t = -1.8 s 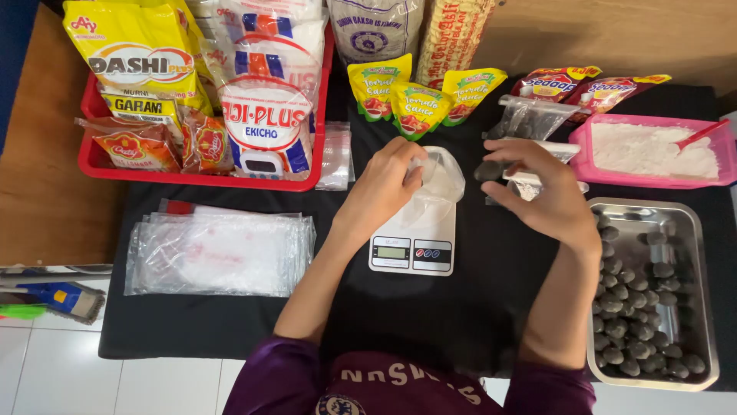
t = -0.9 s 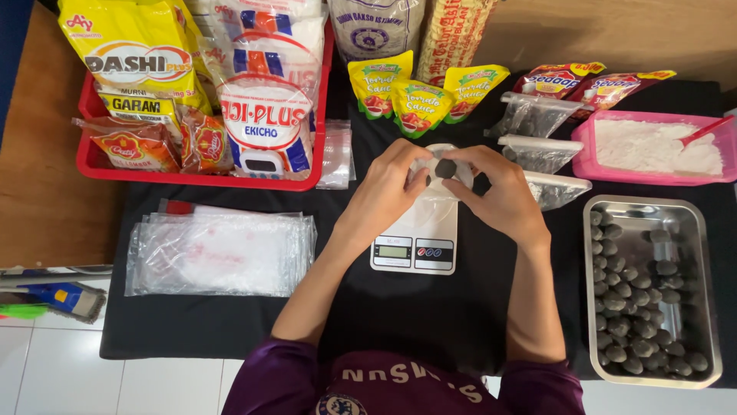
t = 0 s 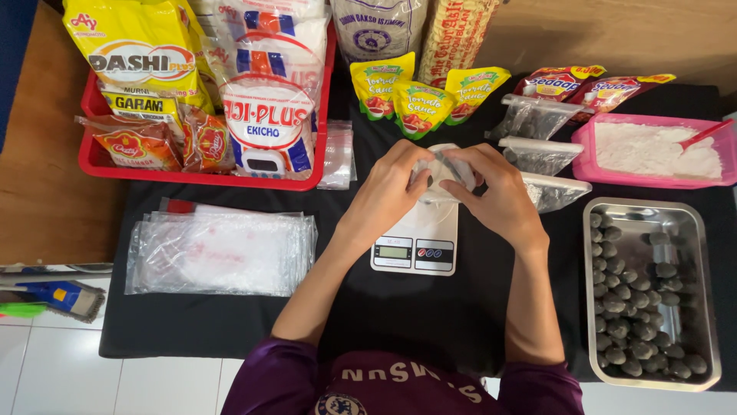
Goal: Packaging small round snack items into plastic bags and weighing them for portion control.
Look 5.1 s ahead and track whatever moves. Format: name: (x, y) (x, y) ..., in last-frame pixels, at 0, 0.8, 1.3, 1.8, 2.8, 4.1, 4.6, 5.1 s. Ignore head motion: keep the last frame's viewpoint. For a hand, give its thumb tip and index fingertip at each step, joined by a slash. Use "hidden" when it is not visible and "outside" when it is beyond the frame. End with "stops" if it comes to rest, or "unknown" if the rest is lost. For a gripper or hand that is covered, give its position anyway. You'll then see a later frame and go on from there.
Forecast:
dark round snack ball: hidden hidden hidden (613, 236) (615, 173) (507, 156) (477, 164) (457, 178)
right hand: (443, 183)/(444, 152) (509, 182)/(513, 151) (636, 231)/(652, 215) (610, 237)/(614, 228) (607, 183)/(620, 159) (498, 172)/(513, 137) (473, 175)/(482, 146) (456, 190)/(458, 163)

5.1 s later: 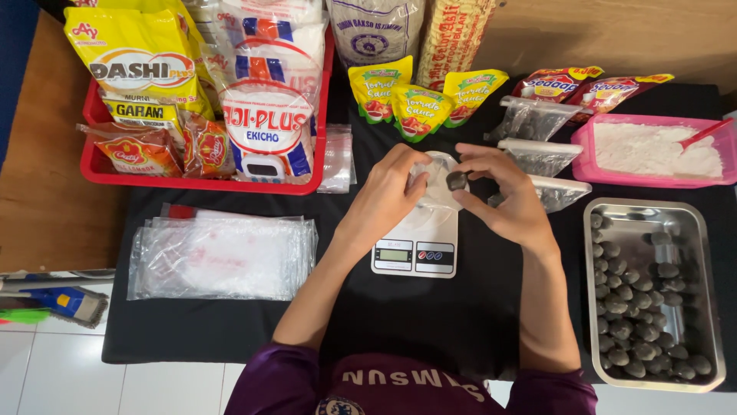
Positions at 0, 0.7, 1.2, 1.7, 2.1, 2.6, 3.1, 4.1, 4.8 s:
left hand: (424, 175)/(429, 160) (423, 180)/(428, 161) (423, 180)/(430, 161) (424, 181)/(433, 162) (425, 180)/(432, 161) (427, 175)/(434, 159) (416, 178)/(420, 173) stops
right hand: (455, 191)/(456, 164) (447, 191)/(450, 163) (446, 190)/(448, 163) (446, 187)/(449, 161) (447, 185)/(449, 161) (452, 181)/(448, 159) (454, 176)/(444, 161) (506, 209)/(508, 179) (631, 283)/(676, 277)

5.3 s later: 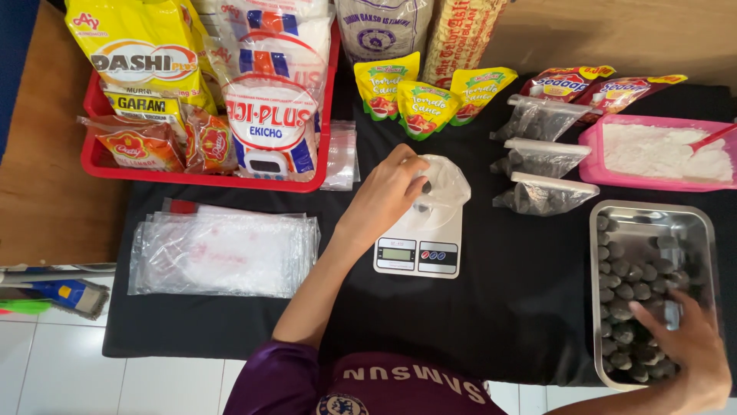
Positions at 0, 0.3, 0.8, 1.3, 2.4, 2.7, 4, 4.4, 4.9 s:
dark round snack ball: hidden hidden (647, 290) (651, 246) (498, 179) (483, 180) (455, 177) (439, 188) (439, 188)
left hand: (422, 180)/(423, 173) (421, 180)/(422, 173) (421, 180)/(422, 172) (424, 181)/(424, 173) (429, 181)/(430, 166) (428, 180)/(429, 166) (433, 177)/(437, 165) stops
right hand: (632, 306)/(676, 290) (637, 312)/(665, 300) (644, 305)/(655, 279) (638, 249)/(665, 232) (490, 189)/(499, 167) (473, 194)/(478, 168) (452, 189)/(453, 161) (454, 187)/(453, 160) (463, 184)/(454, 159)

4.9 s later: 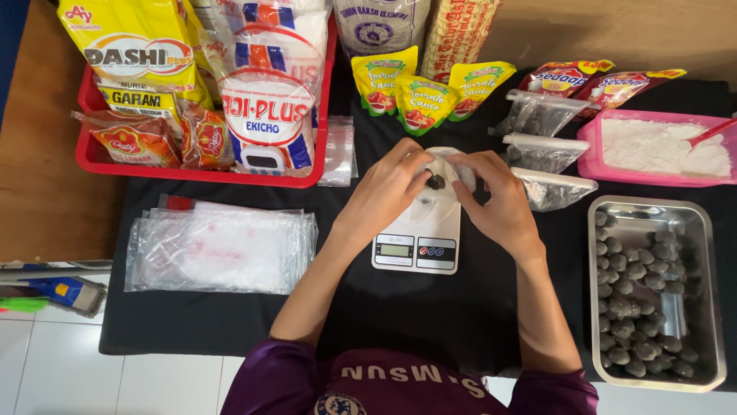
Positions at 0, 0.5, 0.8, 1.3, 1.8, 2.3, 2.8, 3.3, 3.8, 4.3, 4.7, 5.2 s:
dark round snack ball: hidden hidden hidden hidden hidden (629, 279) (635, 273) (653, 235) (594, 189) (526, 169) (489, 178) (460, 186)
right hand: (458, 182)/(449, 156) (453, 192)/(448, 166) (454, 201)/(450, 172) (586, 218)/(595, 199) (614, 286)/(628, 263) (624, 279)/(625, 271) (655, 279)/(648, 259) (639, 240)/(657, 220) (577, 200)/(601, 174) (515, 184)/(535, 152) (478, 192)/(493, 160) (460, 198)/(458, 171)

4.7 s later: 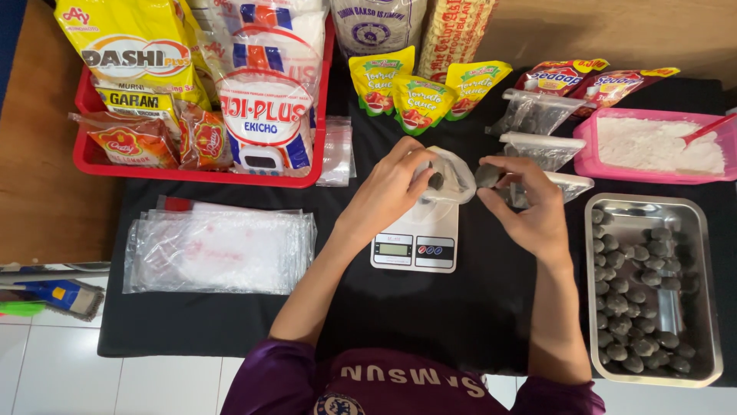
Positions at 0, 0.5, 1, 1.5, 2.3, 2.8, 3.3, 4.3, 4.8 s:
dark round snack ball: (487, 175) (458, 184) (459, 170) (457, 173) (461, 171) (458, 169) hidden hidden hidden
right hand: (476, 190)/(490, 157) (458, 196)/(456, 169) (457, 183)/(462, 151) (455, 186)/(458, 153) (459, 185)/(463, 152) (461, 178)/(463, 150) (473, 224)/(466, 173) (600, 277)/(630, 261) (598, 279)/(624, 272)

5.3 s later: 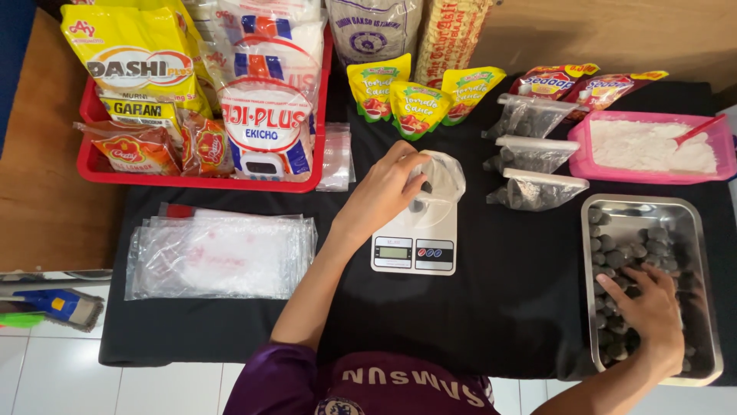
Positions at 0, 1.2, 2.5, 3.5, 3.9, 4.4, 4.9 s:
dark round snack ball: hidden hidden (545, 175) (459, 177) (458, 174) (456, 176) (443, 180)
left hand: (422, 178)/(428, 165) (422, 180)/(425, 168) (427, 176)/(431, 163) (433, 167)/(441, 150) (422, 178)/(435, 161) stops
right hand: (601, 278)/(624, 271) (615, 263)/(629, 269) (540, 184)/(543, 162) (463, 184)/(454, 160) (459, 183)/(457, 159) stops

